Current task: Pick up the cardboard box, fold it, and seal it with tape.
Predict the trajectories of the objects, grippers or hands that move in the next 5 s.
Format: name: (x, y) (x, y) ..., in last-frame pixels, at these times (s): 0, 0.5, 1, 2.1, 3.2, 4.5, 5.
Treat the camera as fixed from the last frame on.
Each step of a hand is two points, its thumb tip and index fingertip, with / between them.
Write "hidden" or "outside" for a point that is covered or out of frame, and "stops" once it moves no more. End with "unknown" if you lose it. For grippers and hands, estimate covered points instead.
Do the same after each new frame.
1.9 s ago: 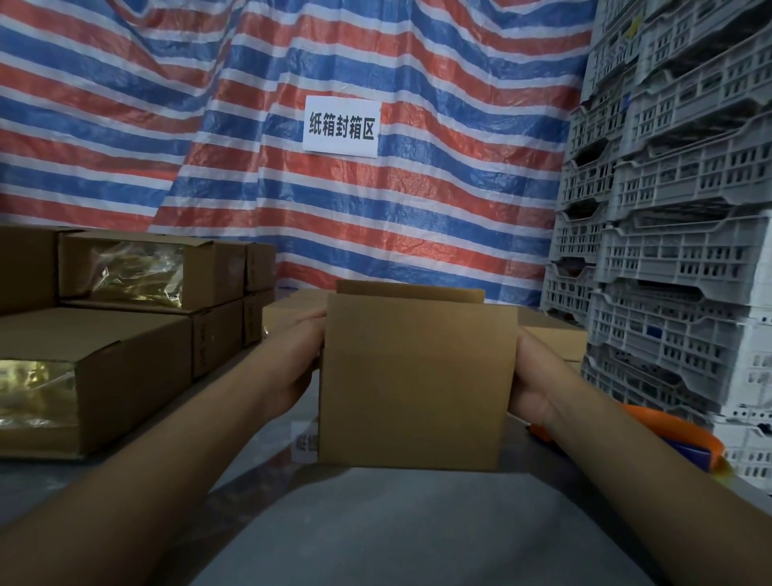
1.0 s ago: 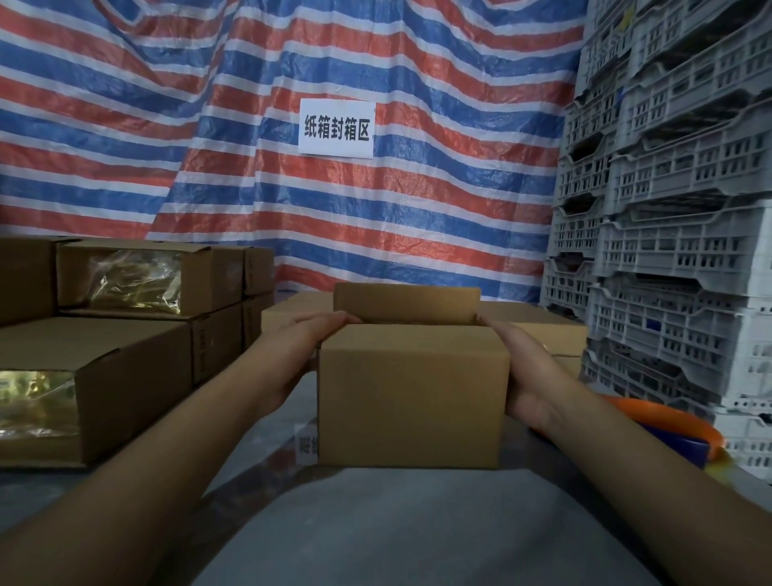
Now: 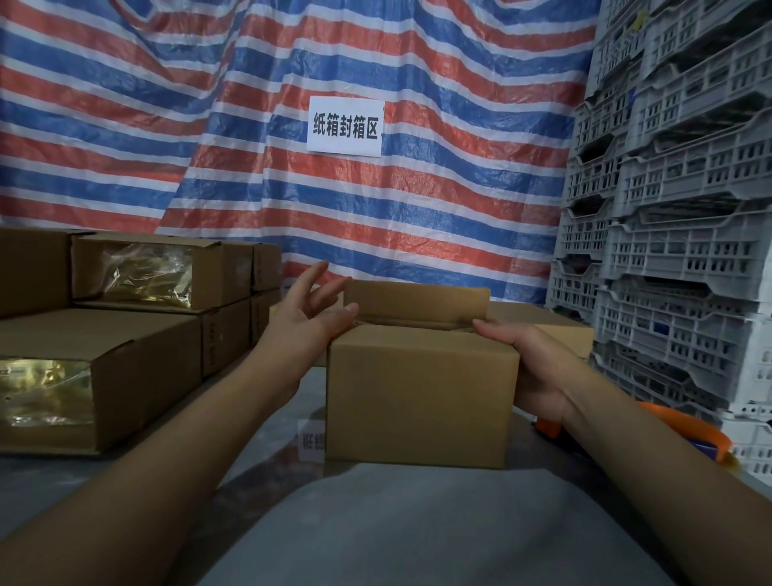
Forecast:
brown cardboard box: (420, 389) (420, 392) (419, 392) (421, 404) (418, 393) (425, 395) (434, 397)
orange and blue tape dispenser: (678, 433) (678, 433) (678, 433) (642, 442) (538, 238) (455, 260) (461, 259)
left hand: (353, 306)/(330, 259) (349, 297)/(360, 314) (353, 305)/(357, 318) (468, 343)/(451, 320) (418, 262)/(431, 295) (372, 276)/(382, 282) (351, 292)/(351, 280)
right hand: (467, 325)/(447, 319) (467, 324)/(446, 325) (462, 323)/(446, 327) (550, 345)/(577, 359) (523, 179)/(512, 225) (433, 220)/(440, 261) (430, 233)/(450, 265)

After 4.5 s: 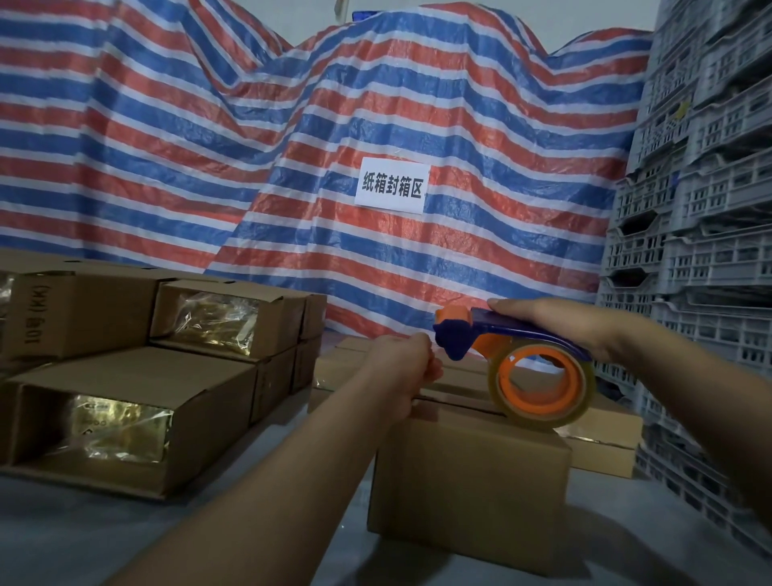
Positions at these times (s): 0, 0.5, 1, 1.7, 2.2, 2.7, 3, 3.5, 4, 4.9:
brown cardboard box: (470, 477) (480, 480) (480, 480) (480, 480) (480, 480) (480, 483) (479, 482) (481, 485) stops
orange and blue tape dispenser: (525, 366) (534, 370) (514, 378) (510, 382) (511, 382) (516, 382) (516, 381) (584, 386) (605, 405) (709, 468)
left hand: (426, 350)/(436, 357) (404, 363)/(405, 351) (379, 383)/(376, 389) (400, 402)/(390, 425) (384, 430)/(390, 453) (423, 388)/(425, 375) (451, 436)/(433, 378) (449, 438)/(424, 383) (508, 446)/(479, 389) (552, 452)/(508, 411)
right hand: (488, 302)/(490, 340) (484, 314)/(502, 347) (458, 333)/(466, 353) (470, 348)/(467, 358) (469, 353)/(460, 360) (472, 357)/(457, 355) (466, 357)/(455, 358) (506, 332)/(534, 363) (516, 365)/(523, 373) (598, 387)/(606, 422)

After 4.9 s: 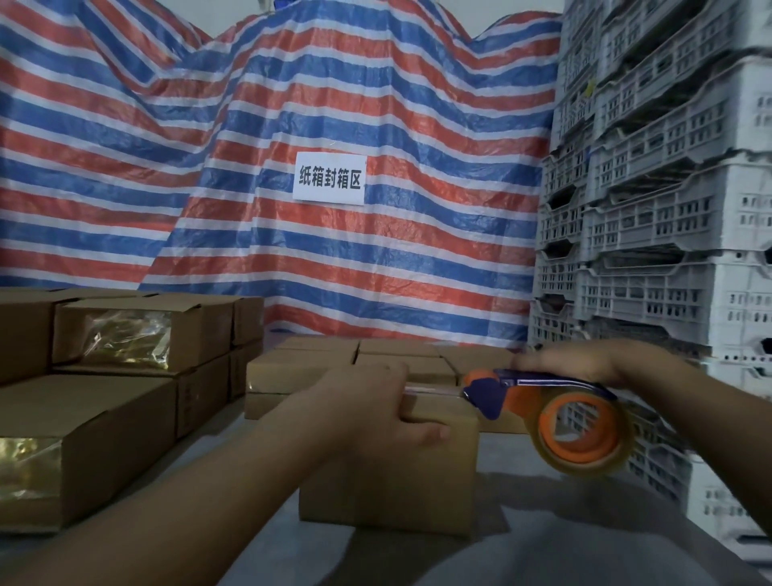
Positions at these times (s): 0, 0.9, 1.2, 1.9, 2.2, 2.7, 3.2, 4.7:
brown cardboard box: (392, 465) (389, 459) (389, 460) (388, 459) (388, 459) (386, 459) (384, 458) (357, 447)
orange and blue tape dispenser: (557, 414) (598, 420) (567, 423) (550, 476) (580, 483) stops
left hand: (449, 421)/(417, 389) (500, 434)/(480, 402) (500, 440)/(475, 411) (500, 438)/(477, 387) (498, 438)/(473, 405) (489, 464)/(479, 381) (482, 474)/(471, 397) (304, 396)/(302, 399)
right hand: (502, 355)/(512, 386) (520, 382)/(553, 391) (516, 391)/(540, 381) (529, 442)/(562, 455) (501, 328)/(489, 326) (476, 352)/(433, 362) (462, 398)/(432, 417) (400, 404)/(416, 393)

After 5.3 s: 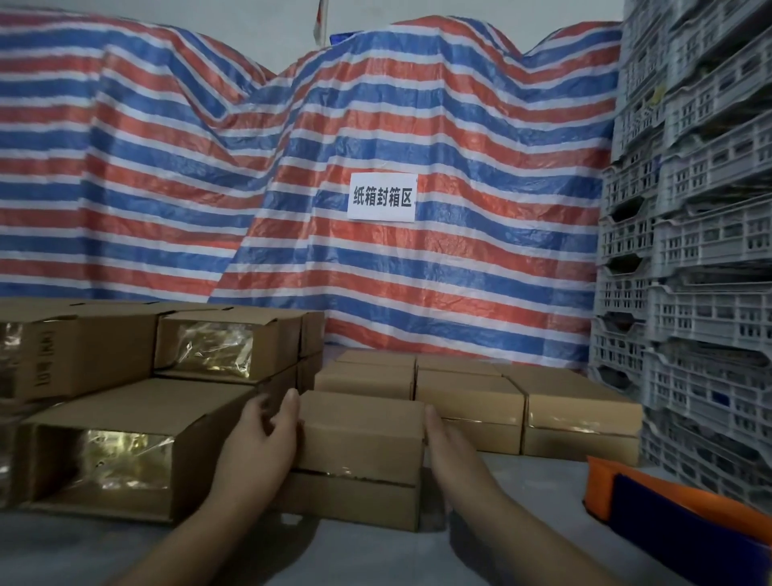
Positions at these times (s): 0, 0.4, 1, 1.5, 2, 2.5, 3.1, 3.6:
brown cardboard box: (356, 457) (357, 441) (355, 425) (372, 422) (317, 398) stops
brown cardboard box: hidden hidden hidden outside outside outside (16, 287) (272, 274)
left hand: (294, 388)/(272, 389) (348, 437)/(334, 395) (345, 418)/(327, 367) (346, 402)/(324, 430) (13, 231)/(8, 284) outside outside (211, 164)/(233, 181)
right hand: (424, 395)/(414, 417) (369, 447)/(383, 406) (358, 436)/(390, 381) (379, 431)/(389, 405) (139, 312)/(163, 276) outside/(34, 301) (58, 245)/(58, 252) (336, 215)/(339, 225)

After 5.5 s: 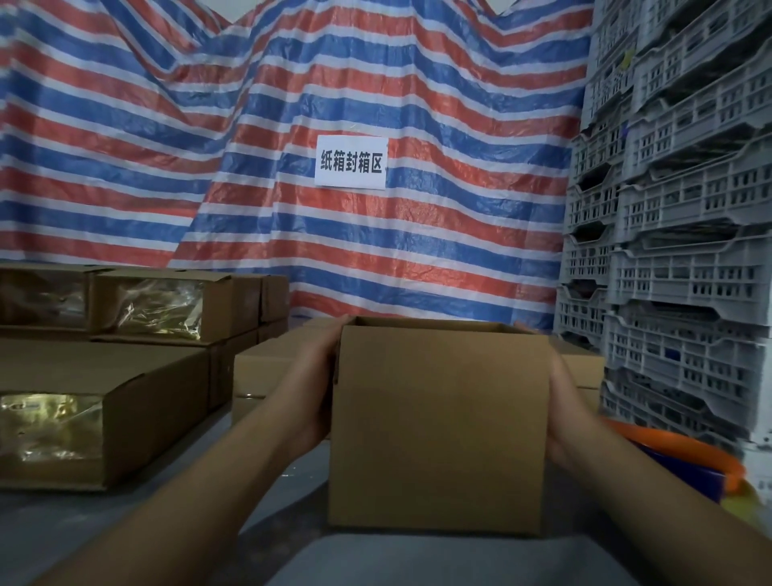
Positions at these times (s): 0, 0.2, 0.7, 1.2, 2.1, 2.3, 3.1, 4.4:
brown cardboard box: (439, 425) (438, 425) (438, 426) (438, 426) (443, 428) (440, 427) (444, 424) (446, 441)
left hand: (351, 319)/(373, 333) (367, 323)/(388, 344) unknown
right hand: (510, 328)/(490, 354) (508, 327)/(488, 362) (503, 280)/(489, 283) (403, 327)/(394, 320) (527, 330)/(492, 340) (514, 346)/(481, 362) (491, 362)/(479, 374) (494, 363)/(475, 364)

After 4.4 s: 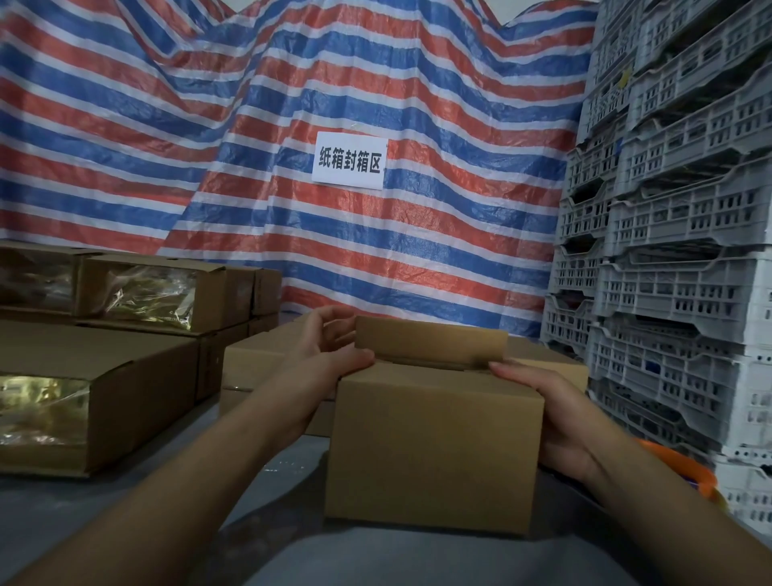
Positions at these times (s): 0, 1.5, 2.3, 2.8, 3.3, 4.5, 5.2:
orange and blue tape dispenser: (685, 471) (685, 471) (596, 456) (603, 397) (491, 305) (489, 315) (462, 328)
left hand: (373, 353)/(359, 309) (497, 344)/(487, 350) (524, 398)/(490, 378) (459, 299)/(452, 321) (366, 269)/(418, 315) (362, 332)/(363, 311) (319, 349)/(325, 355)
right hand: (485, 367)/(466, 367) (485, 362)/(465, 357) (565, 458)/(584, 441) (587, 337)/(619, 404) (462, 247)/(464, 286) (447, 264)/(462, 299) (410, 280)/(432, 313)

